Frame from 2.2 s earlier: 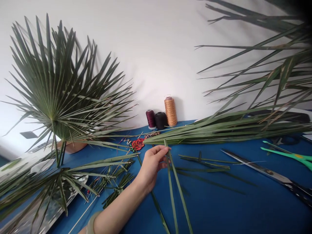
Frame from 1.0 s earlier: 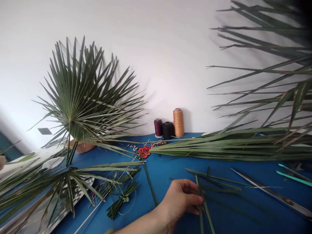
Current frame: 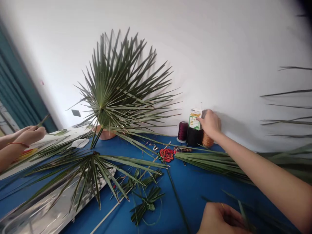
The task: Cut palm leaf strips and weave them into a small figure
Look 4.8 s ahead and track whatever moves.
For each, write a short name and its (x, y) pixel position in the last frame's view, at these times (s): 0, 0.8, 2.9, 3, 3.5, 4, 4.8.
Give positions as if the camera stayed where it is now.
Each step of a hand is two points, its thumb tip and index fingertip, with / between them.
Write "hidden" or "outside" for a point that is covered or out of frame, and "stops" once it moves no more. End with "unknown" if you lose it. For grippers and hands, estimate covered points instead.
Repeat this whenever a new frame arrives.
right hand: (198, 115)/(202, 111) outside outside outside outside outside outside

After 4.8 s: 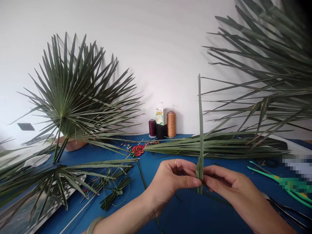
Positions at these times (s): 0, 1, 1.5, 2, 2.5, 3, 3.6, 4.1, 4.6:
green palm leaf strip weaving: (200, 170) (213, 191) (212, 193) (205, 177) (206, 177) (205, 180) (191, 167) (193, 168) (199, 171)
left hand: (206, 185)/(198, 170) (225, 217)/(217, 201) (223, 215)/(214, 199) (214, 192)/(202, 184) (215, 194)/(202, 179) (214, 191)/(203, 186) (196, 169)/(189, 169) (200, 173)/(191, 173) (195, 176)/(199, 175)
right hand: (201, 173)/(194, 172) (211, 160)/(206, 155) (216, 165)/(208, 165) (206, 168)/(202, 167) (206, 167)/(202, 166) (209, 162)/(204, 160) (193, 185)/(193, 200) (192, 182)/(193, 195) unknown

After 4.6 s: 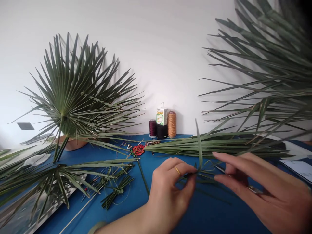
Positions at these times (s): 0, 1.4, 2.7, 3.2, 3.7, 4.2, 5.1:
green palm leaf strip weaving: (200, 169) (201, 169) (206, 176) (212, 183) (209, 178) (208, 176) (204, 173)
left hand: (197, 174)/(200, 173) (205, 174)/(199, 175) (217, 192)/(204, 186) (228, 200)/(210, 190) (220, 194)/(204, 185) (218, 190)/(203, 182) (200, 180)/(198, 178)

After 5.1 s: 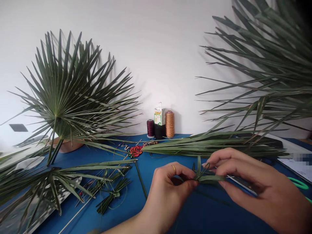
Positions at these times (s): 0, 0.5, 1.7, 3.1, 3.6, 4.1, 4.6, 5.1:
green palm leaf strip weaving: (202, 175) (206, 177) (198, 175) (207, 181) (209, 184) (210, 186) (199, 175) (199, 173)
left hand: (198, 182)/(196, 181) (195, 186)/(203, 186) (188, 181)/(194, 181) (193, 193)/(204, 188) (197, 198)/(208, 194) (203, 196)/(203, 172) (202, 184)/(195, 179) (199, 182)/(194, 180)
right hand: (221, 176)/(219, 180) (218, 164)/(212, 166) (212, 167)/(203, 161) (211, 170)/(206, 172) (212, 182)/(205, 180) (213, 185)/(208, 194) (226, 163)/(214, 161) unknown

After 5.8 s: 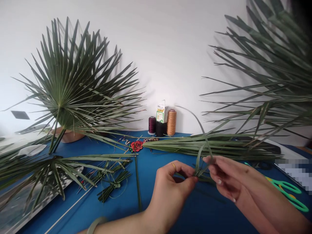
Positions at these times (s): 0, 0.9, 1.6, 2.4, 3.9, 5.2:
green palm leaf strip weaving: (200, 169) (198, 167) (204, 172) (200, 173) (203, 176) (207, 184)
left hand: (198, 180)/(195, 179) (193, 174)/(193, 175) (193, 180)/(199, 178) (191, 177)/(199, 158) (207, 184)/(200, 176) (201, 201)/(202, 190)
right hand: (216, 160)/(209, 163) (215, 160)/(210, 161) (217, 160)/(215, 167) (210, 174)/(203, 175) (210, 168)/(206, 166) (211, 169)/(201, 171)

